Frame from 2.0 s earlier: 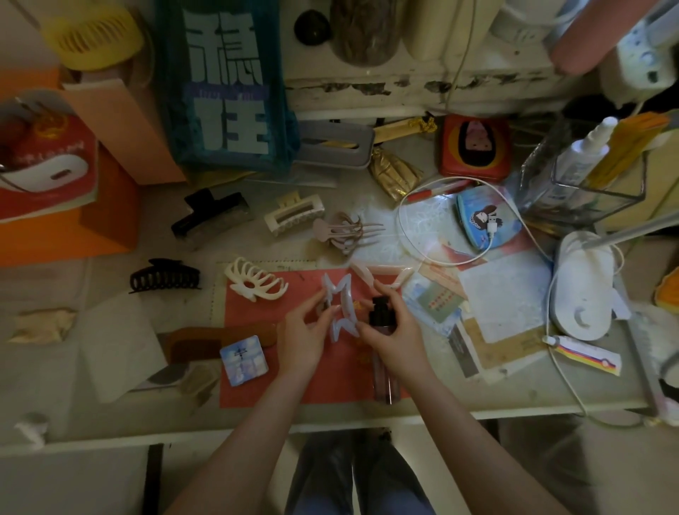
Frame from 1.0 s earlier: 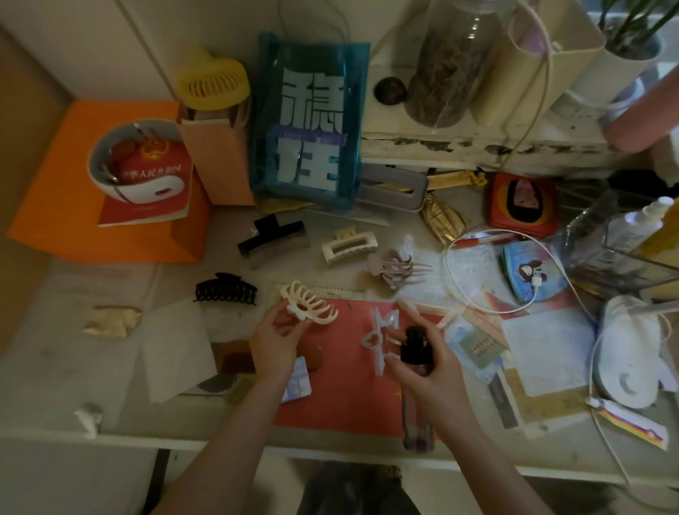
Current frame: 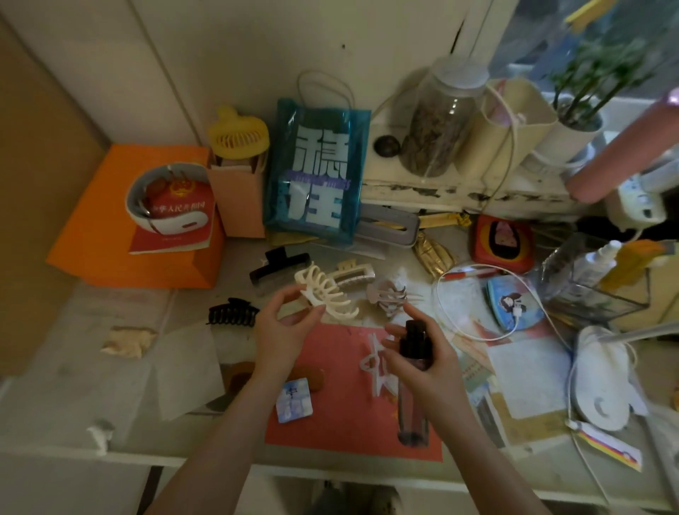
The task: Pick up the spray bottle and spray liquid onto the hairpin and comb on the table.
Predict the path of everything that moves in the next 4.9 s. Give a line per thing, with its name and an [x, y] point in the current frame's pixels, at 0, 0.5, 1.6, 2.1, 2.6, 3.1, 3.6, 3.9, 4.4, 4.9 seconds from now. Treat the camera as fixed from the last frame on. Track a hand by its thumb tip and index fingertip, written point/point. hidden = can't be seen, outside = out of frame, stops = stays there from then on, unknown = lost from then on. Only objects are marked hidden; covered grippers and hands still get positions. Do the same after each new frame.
cream looped claw hair clip: [327, 293] [397, 241] hidden hidden hidden hidden hidden outside [369, 338] [300, 301]
clear spray bottle with black top: [414, 383] [502, 349] hidden hidden hidden hidden hidden outside [434, 423] [334, 362]
left hand: [322, 309]/[310, 289] [387, 263]/[370, 224] unknown
right hand: [383, 352]/[400, 307] [470, 303]/[511, 234] unknown

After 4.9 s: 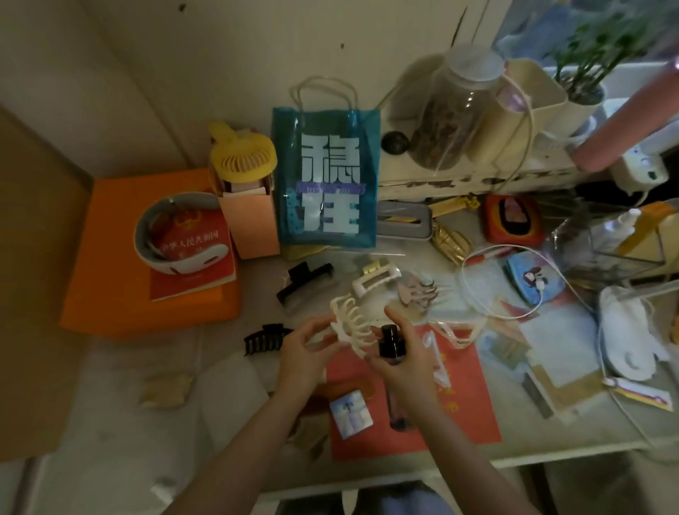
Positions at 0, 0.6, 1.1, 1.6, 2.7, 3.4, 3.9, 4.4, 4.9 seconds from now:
cream looped claw hair clip: [351, 325] [339, 319] [338, 321] stops
clear spray bottle with black top: [396, 377] [373, 352] [373, 354] [377, 355] [493, 358] [490, 365] stops
square folding compact mirror: [350, 414] [350, 414] [350, 414] [350, 414] [350, 414] [350, 414] [350, 414] [353, 410] [339, 397]
left hand: [347, 344]/[339, 322] [337, 331]/[328, 314] [338, 334]/[328, 316] [338, 334]/[326, 317] [378, 378]/[367, 329] [371, 405]/[351, 353] [366, 459]/[344, 393] [359, 451]/[348, 403] [344, 420]/[338, 386]
right hand: [370, 359]/[383, 311] [351, 336]/[364, 302] [349, 339]/[362, 307] [351, 334]/[367, 306] [482, 360]/[498, 334] [473, 373]/[497, 338] [437, 460]/[449, 403] [383, 454]/[379, 396] [379, 445]/[373, 387]

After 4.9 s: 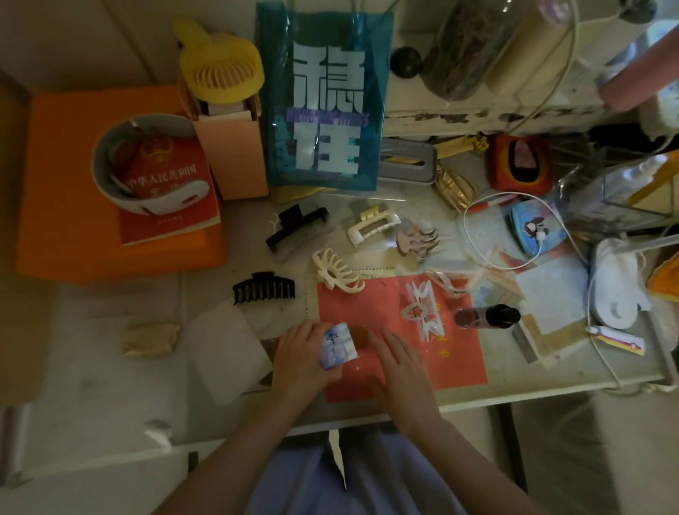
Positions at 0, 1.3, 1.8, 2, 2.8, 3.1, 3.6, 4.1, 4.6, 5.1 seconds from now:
square folding compact mirror: [336, 346] [401, 275] [380, 253] [379, 250] [384, 249] [383, 252] [380, 253] [378, 259] [387, 264] [408, 239]
left hand: [341, 369]/[334, 335] [412, 314]/[421, 213] [413, 300]/[394, 245] [410, 286]/[397, 243] [393, 271]/[380, 227] [398, 244]/[386, 209] [356, 264]/[364, 212] [346, 286]/[356, 218] [352, 302]/[353, 221] [378, 296]/[368, 199]
right hand: [375, 389]/[371, 336] [418, 280]/[359, 244] [407, 274]/[347, 234] [400, 264]/[349, 230] [407, 263]/[363, 223] [400, 264]/[379, 230] [408, 282]/[403, 216] [412, 297]/[422, 231] [434, 317]/[422, 229] [479, 312]/[461, 204]

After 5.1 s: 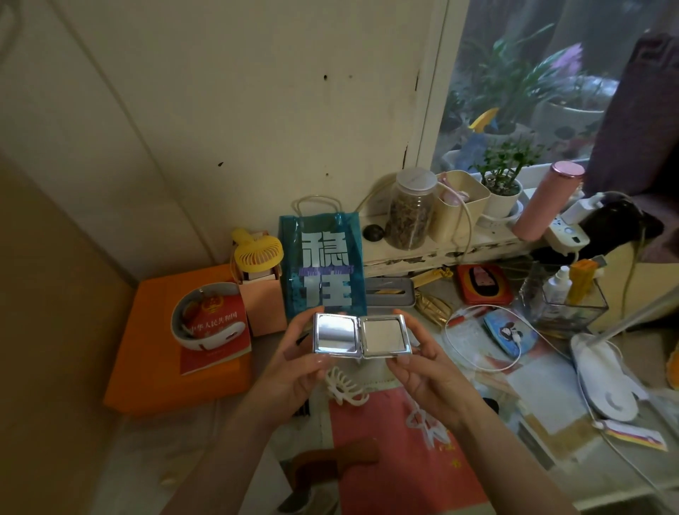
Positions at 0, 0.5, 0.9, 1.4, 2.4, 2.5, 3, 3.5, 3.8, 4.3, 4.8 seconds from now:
clear spray bottle with black top: [489, 407] [489, 407] [489, 407] [490, 408] [521, 313] [526, 290] [554, 137] outside outside outside outside
square folding compact mirror: [361, 336] [372, 324] [403, 342] [434, 351] [428, 281] [413, 257] [365, 125] outside outside outside outside
left hand: [343, 369]/[335, 315] [351, 364]/[341, 302] [384, 373]/[375, 320] [424, 376]/[408, 332] [417, 311]/[395, 261] [407, 285]/[386, 240] [336, 166]/[325, 103] [305, 37]/outside [284, 8]/outside [278, 4]/outside [309, 15]/outside
right hand: [396, 368]/[387, 312] [444, 390]/[458, 348] [478, 415]/[509, 386] [472, 417]/[486, 395] [516, 299]/[525, 261] [514, 273]/[533, 228] [490, 122]/[518, 34] outside outside outside outside

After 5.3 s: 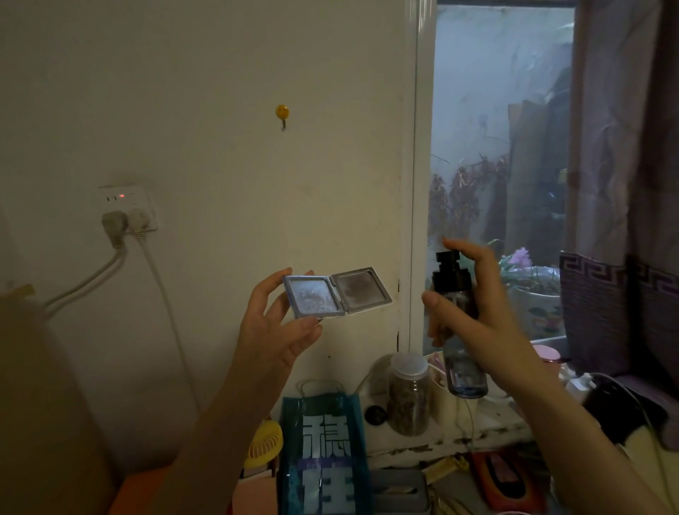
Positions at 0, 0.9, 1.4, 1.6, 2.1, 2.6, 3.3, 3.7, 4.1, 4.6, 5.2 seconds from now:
clear spray bottle with black top: [458, 324] [491, 423] outside outside outside outside outside stops
square folding compact mirror: [337, 293] [393, 374] [431, 454] [443, 496] outside outside outside outside outside outside outside
left hand: [318, 322]/[296, 272] [380, 401]/[363, 354] [426, 496]/[397, 427] outside/[408, 464] outside outside outside outside outside outside outside
right hand: [419, 291]/[441, 240] [481, 400]/[494, 350] [522, 514]/[529, 463] outside outside outside outside outside outside outside outside

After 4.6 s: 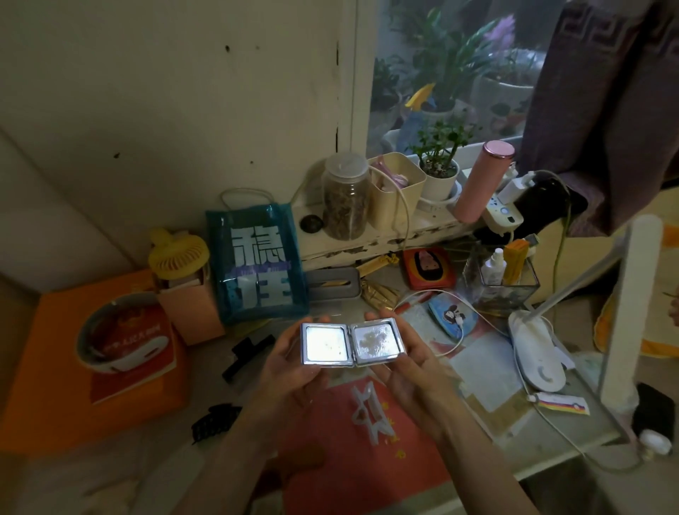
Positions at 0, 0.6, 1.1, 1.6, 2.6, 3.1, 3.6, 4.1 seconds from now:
square folding compact mirror: [352, 343] [327, 358] [294, 401] [272, 444] [270, 446] [272, 439] [279, 452] [276, 455]
left hand: [331, 378]/[322, 322] [300, 384]/[296, 337] [269, 451]/[268, 393] [246, 481]/[238, 438] [244, 477]/[231, 438] [247, 459]/[238, 430] [251, 472]/[242, 441] [248, 478]/[240, 441]
right hand: [382, 354]/[371, 316] [350, 366]/[345, 331] [316, 419]/[316, 369] [290, 458]/[294, 414] [291, 445]/[286, 425] [288, 444]/[287, 420] [306, 466]/[296, 432] [313, 465]/[288, 435]

